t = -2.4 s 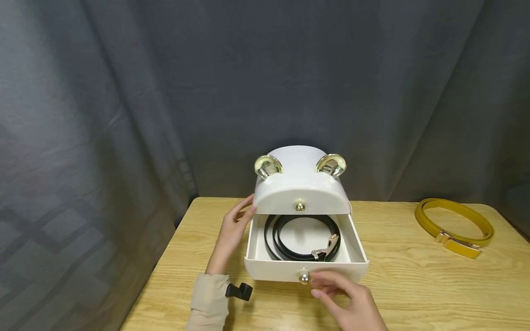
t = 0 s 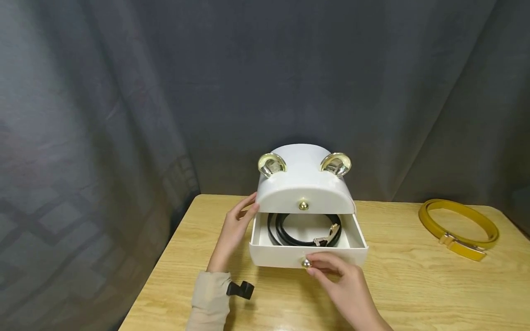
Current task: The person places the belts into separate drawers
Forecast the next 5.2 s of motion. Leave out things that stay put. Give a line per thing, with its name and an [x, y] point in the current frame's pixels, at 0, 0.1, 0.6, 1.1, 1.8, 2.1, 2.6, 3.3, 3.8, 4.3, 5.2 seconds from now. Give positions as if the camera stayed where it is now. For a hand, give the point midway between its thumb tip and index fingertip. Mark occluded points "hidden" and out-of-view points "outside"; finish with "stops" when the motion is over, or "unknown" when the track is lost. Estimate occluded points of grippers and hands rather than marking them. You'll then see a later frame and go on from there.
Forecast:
white middle drawer with gold knob: [308, 252] [308, 249] [306, 240] [306, 234] [305, 226] stops
right hand: [310, 268] [310, 266] [309, 256] [308, 249] [305, 238] [304, 234] stops

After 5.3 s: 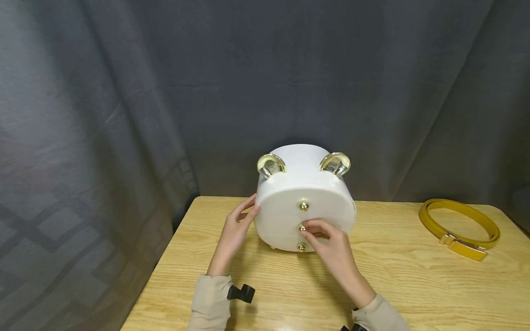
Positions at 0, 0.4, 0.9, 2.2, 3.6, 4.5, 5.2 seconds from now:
right hand: [304, 231] [305, 231] [308, 239] [304, 252] [302, 252] [302, 254] [303, 258]

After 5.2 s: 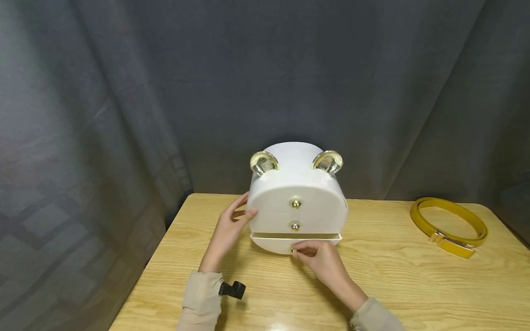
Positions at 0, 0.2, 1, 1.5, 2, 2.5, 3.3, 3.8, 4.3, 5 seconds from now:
white curved bottom drawer with gold knob: [296, 243] [295, 243] [296, 245] [296, 249] [296, 250] [296, 254] [297, 256] stops
right hand: [295, 256] [295, 257] [295, 262] [295, 267] [295, 272] [295, 277] [293, 285] [294, 290] [295, 292] [306, 290]

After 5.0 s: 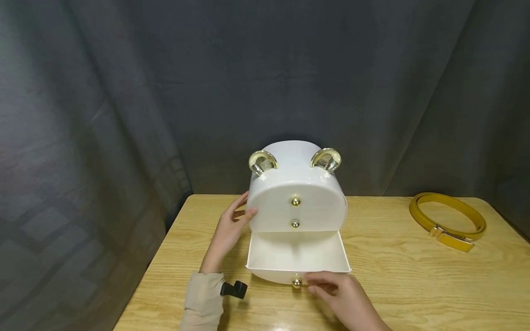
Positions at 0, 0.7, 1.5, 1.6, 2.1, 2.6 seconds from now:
right hand: [307, 287] [335, 283] [370, 276] [373, 275] [383, 268] [394, 258]

